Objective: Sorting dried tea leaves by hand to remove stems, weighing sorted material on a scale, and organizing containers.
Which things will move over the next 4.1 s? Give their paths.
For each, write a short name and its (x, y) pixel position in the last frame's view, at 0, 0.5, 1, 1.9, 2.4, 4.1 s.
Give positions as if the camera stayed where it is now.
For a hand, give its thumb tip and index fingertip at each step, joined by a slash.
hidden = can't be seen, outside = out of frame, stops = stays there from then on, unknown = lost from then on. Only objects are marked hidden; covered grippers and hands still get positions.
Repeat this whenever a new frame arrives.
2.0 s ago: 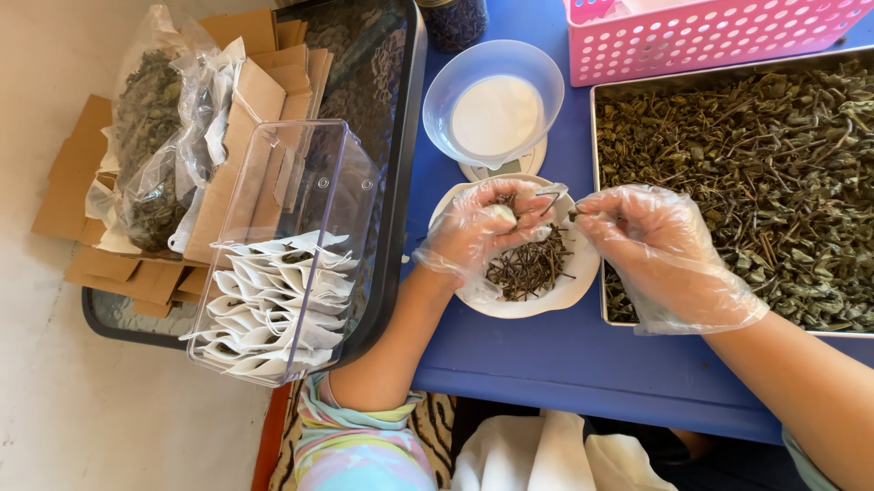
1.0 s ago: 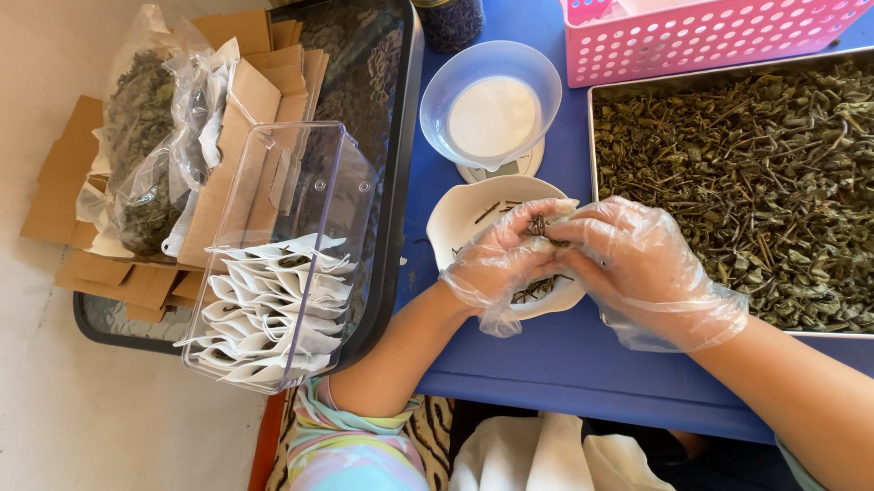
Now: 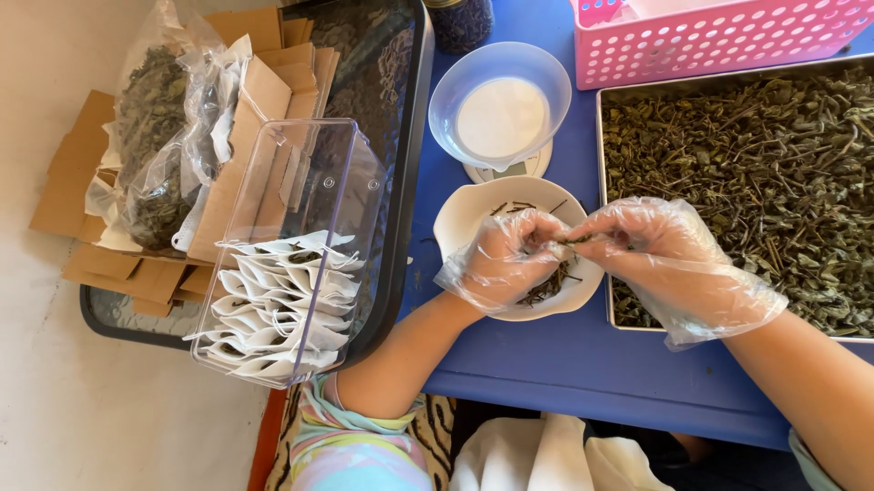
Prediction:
small bunch of dried tea stems: (546, 243) (527, 240) hidden hidden hidden hidden
left hand: (562, 250)/(566, 237) (500, 246)/(544, 234) (561, 271)/(552, 265) (527, 273)/(513, 264) (512, 278)/(494, 274) (481, 245)/(497, 248)
right hand: (583, 247)/(569, 240) (683, 201)/(648, 168) (599, 227)/(599, 218) (594, 207)/(587, 206) (588, 239)/(585, 220) (601, 237)/(590, 245)

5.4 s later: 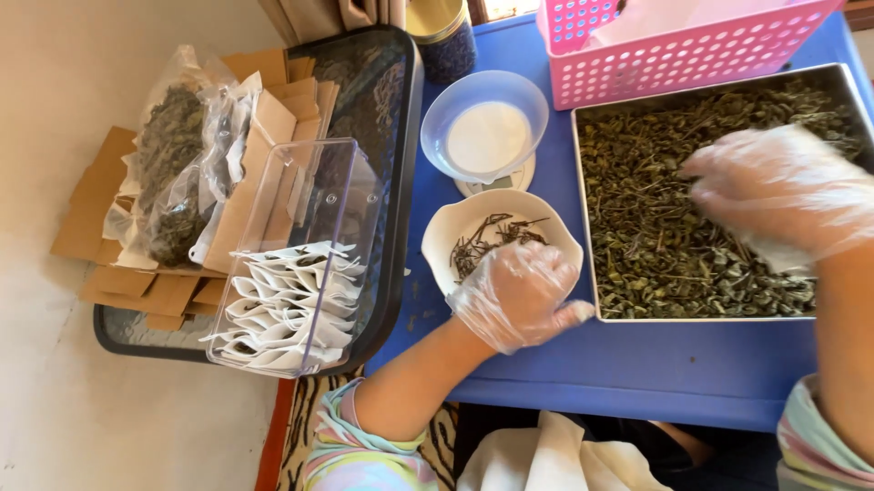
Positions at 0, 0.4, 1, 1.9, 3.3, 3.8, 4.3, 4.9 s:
dried tea sprig: hidden hidden hidden (654, 189) (623, 226) hidden hidden hidden
left hand: (586, 296)/(552, 281) (623, 341)/(628, 303) (620, 317)/(615, 326) (623, 272)/(625, 229) (600, 244)/(616, 210) (514, 241)/(523, 223) (651, 298)/(648, 282) (657, 305)/(630, 314)
right hand: (696, 187)/(688, 166) (756, 146)/(734, 139) (684, 223)/(637, 173) (655, 209)/(640, 203) (671, 212)/(643, 202) (702, 183)/(667, 176) (653, 215)/(629, 175) (692, 161)/(685, 157)

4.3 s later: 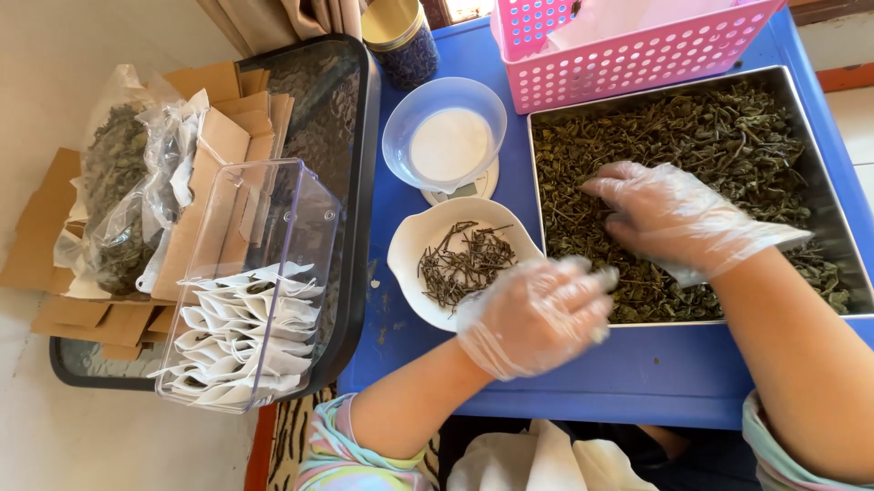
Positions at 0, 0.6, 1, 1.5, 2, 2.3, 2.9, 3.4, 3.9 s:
dried tea sprig: hidden (643, 176) (623, 192) (581, 243) (498, 232) (492, 230) hidden hidden hidden
dried tea sprig: hidden hidden hidden hidden hidden hidden hidden (608, 199) (549, 239)
left hand: (605, 312)/(602, 296) (612, 319)/(587, 328) (584, 294)/(591, 267) (577, 289)/(593, 273) (472, 214)/(484, 215) (450, 219)/(455, 217) (575, 300)/(575, 299) (559, 273)/(565, 267) (535, 256)/(537, 220)
right hand: (611, 223)/(587, 182) (645, 170)/(639, 165) (627, 196)/(618, 181) (594, 235)/(584, 228) (524, 252)/(507, 237) (546, 246)/(515, 226) (627, 203)/(603, 182) (617, 199)/(604, 188) (563, 236)/(554, 223)

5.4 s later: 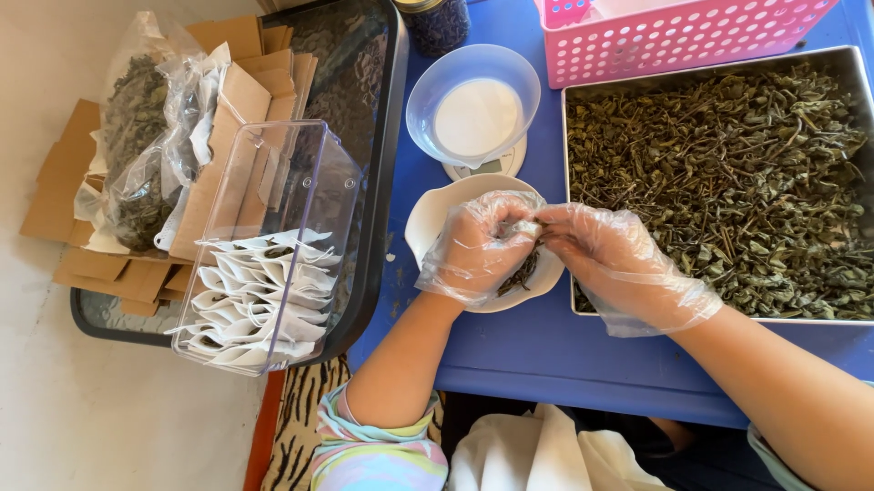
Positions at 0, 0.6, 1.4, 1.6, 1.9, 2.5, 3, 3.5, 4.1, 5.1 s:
thin brown tea stem: hidden hidden hidden hidden hidden (633, 183) (657, 161) (609, 190) (521, 219) hidden
left hand: (534, 226)/(534, 216) (529, 229)/(537, 227) (529, 220)/(538, 208) (529, 221)/(536, 208) (529, 222)/(536, 208) (554, 236)/(575, 207) (560, 238)/(575, 216) (551, 236)/(567, 203) (499, 227)/(526, 213) (508, 219)/(518, 192)
right hand: (559, 243)/(534, 214) (564, 230)/(544, 212) (661, 189)/(643, 175) (617, 221)/(598, 191) (636, 200)/(620, 196) (641, 196)/(631, 181) (654, 179)/(655, 152) (615, 210)/(610, 188) (569, 234)/(560, 209) (657, 197)/(638, 195)

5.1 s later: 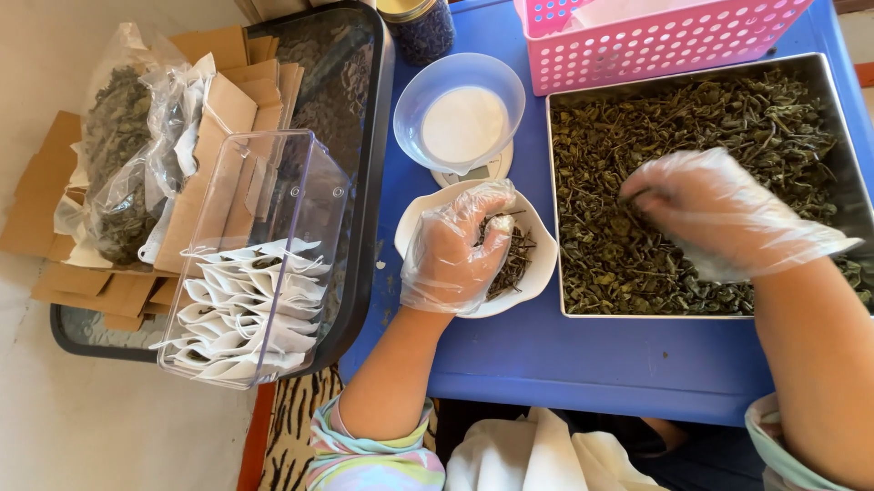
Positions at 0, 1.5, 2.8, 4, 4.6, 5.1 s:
handful of dried tea leaves: hidden hidden hidden (671, 196) (688, 173) (651, 187)
left hand: (497, 223)/(506, 197) (501, 225)/(510, 207) (500, 224)/(508, 205) (501, 223)/(512, 207) (502, 223)/(513, 207) (530, 232)/(546, 206)
right hand: (642, 199)/(623, 197) (659, 206)/(666, 153) (749, 165)/(727, 153) (648, 231)/(662, 169) (677, 191)/(663, 170) (654, 198)/(634, 167)

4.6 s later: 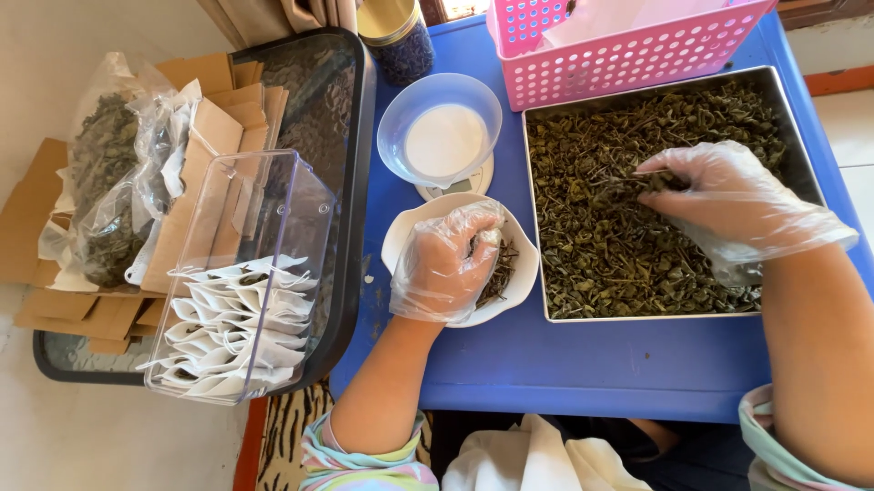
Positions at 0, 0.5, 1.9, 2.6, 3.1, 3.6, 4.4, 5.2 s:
handful of dried tea leaves: (658, 181) (623, 196) hidden hidden hidden hidden hidden hidden
left hand: (484, 235)/(494, 218) (511, 242)/(525, 217) (518, 226)/(517, 239) (522, 230)/(531, 219) (521, 231)/(530, 224) (524, 241)/(529, 233) (523, 235)/(536, 219) (526, 232)/(537, 220)
right hand: (649, 199)/(635, 180) (627, 206)/(607, 177) (613, 178)/(593, 169) (673, 104)/(661, 106) (675, 124)/(661, 107) (647, 179)/(591, 129) (644, 208)/(608, 174) (638, 187)/(604, 149)

